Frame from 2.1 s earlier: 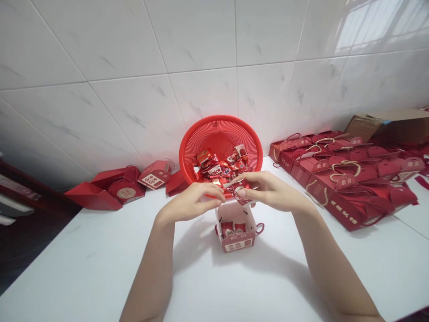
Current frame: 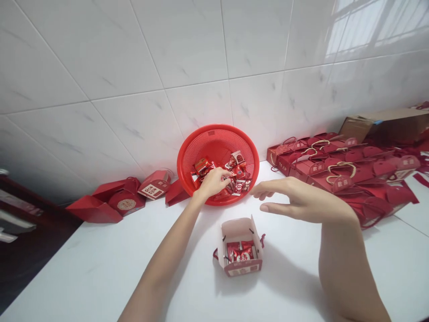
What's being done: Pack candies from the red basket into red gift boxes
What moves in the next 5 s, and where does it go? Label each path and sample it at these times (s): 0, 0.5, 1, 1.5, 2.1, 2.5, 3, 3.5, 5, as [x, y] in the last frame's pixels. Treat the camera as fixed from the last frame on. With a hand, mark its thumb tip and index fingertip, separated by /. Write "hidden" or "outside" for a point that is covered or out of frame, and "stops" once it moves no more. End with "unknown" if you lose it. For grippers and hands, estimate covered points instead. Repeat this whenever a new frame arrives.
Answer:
left hand: [229, 180]/[232, 179] [229, 166]/[229, 175] [229, 224]/[239, 221] [224, 233]/[232, 233] [239, 234]/[241, 219] [235, 226]/[241, 220] [231, 225]/[236, 223] [234, 231]/[237, 225] [234, 240]/[234, 232]
right hand: [259, 208]/[250, 202] [264, 203]/[254, 196] [260, 205]/[251, 198] [256, 212]/[248, 207] [249, 250]/[249, 231] [244, 269]/[244, 232] [243, 266]/[238, 250] [249, 262]/[243, 243] [262, 223]/[262, 216]

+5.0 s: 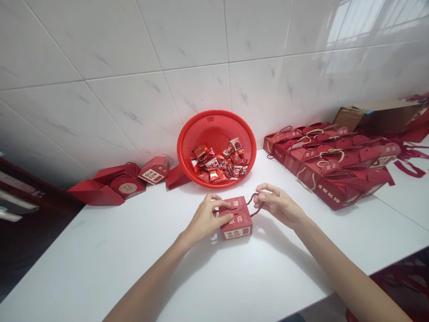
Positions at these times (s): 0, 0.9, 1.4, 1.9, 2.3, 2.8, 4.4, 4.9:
small red gift box with cord handles: [235, 219] [248, 206] [257, 199] [254, 204] [260, 202] outside hidden hidden
left hand: [232, 215]/[232, 208] [262, 171]/[264, 156] [251, 195]/[244, 177] [250, 199]/[248, 185] [247, 214]/[237, 188] [246, 209]/[243, 209] [176, 178]/[178, 184] [109, 184]/[100, 189]
right hand: [258, 197]/[258, 192] [240, 177]/[239, 163] [248, 174]/[248, 166] [249, 188]/[247, 175] [268, 182]/[254, 173] outside unknown

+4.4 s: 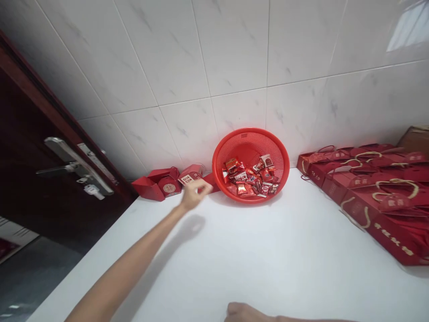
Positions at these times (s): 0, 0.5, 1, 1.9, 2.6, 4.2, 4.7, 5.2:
red gift box with oblong window: [147, 189] [148, 185] [135, 189] [250, 228] [252, 224] [248, 225] stops
left hand: [209, 185]/[210, 191] [159, 182]/[153, 185] [117, 168]/[111, 167] [261, 198]/[255, 198] [246, 212]/[247, 219] [251, 167]/[257, 163] [247, 162]/[247, 157] [249, 164]/[249, 162]

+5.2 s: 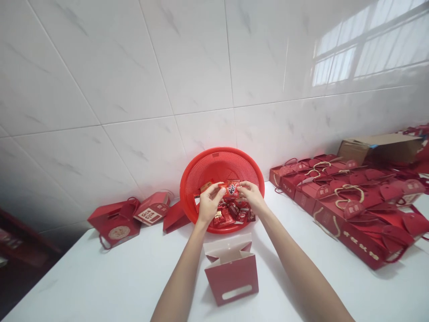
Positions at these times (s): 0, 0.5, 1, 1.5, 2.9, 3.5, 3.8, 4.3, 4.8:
bunch of red candy packets with white label: [231, 189] [240, 185] [240, 183] [244, 179] [252, 179] [238, 185] [237, 189] [248, 180] [247, 180]
left hand: [226, 190]/[225, 186] [211, 187]/[209, 180] [208, 187]/[207, 182] [206, 191]/[208, 179] [231, 190]/[231, 189] [233, 190]/[231, 189] [235, 192]/[228, 184] [222, 206]/[221, 204] [219, 219]/[221, 212]
right hand: [234, 186]/[239, 186] [242, 181]/[244, 183] [242, 185]/[242, 180] [242, 179]/[245, 177] [248, 181]/[248, 176] [236, 182]/[239, 184] [232, 198]/[236, 188] [243, 182]/[246, 173] [241, 185]/[245, 173]

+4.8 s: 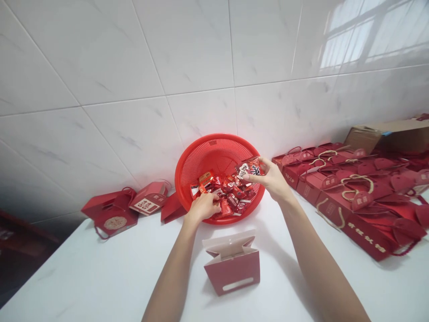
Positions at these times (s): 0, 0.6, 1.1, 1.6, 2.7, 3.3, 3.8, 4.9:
bunch of red candy packets with white label: [249, 170] [254, 168] [255, 168] [250, 172] [261, 165] [257, 167] [242, 181] [254, 179]
left hand: [218, 209]/[220, 203] [216, 210]/[220, 200] [228, 206]/[221, 207] [230, 191]/[228, 185] [221, 178]/[226, 174] [232, 172]/[230, 171] [221, 192]/[218, 185] [200, 198]/[207, 197]
right hand: [242, 176]/[247, 163] [245, 173]/[257, 166] [244, 173]/[249, 168] [242, 178]/[242, 171] [253, 170]/[253, 165] [249, 172]/[249, 167] [234, 189]/[235, 181] [248, 185]/[247, 178]

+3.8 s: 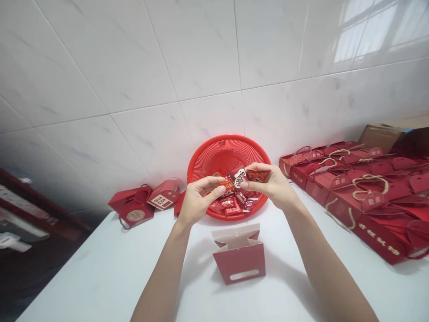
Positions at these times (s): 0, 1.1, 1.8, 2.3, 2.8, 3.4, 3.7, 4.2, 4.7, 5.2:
bunch of red candy packets with white label: [247, 178] [257, 175] [269, 167] [274, 163] [277, 161] [280, 159] [277, 162] [251, 189] [259, 202] [250, 213]
left hand: [228, 188]/[225, 182] [209, 194]/[215, 194] [237, 181]/[242, 182] [234, 183]/[244, 184] [235, 181]/[239, 177] [235, 167]/[236, 167] [234, 170]/[235, 172] [216, 185]/[221, 179] [220, 221]/[224, 212] [231, 240]/[235, 224]
right hand: [238, 184]/[240, 178] [251, 181]/[251, 175] [262, 173]/[262, 166] [266, 171]/[267, 162] [268, 168]/[269, 160] [272, 166]/[273, 159] [269, 171]/[269, 162] [244, 201]/[244, 186] [254, 214]/[255, 197] [247, 227]/[246, 212]

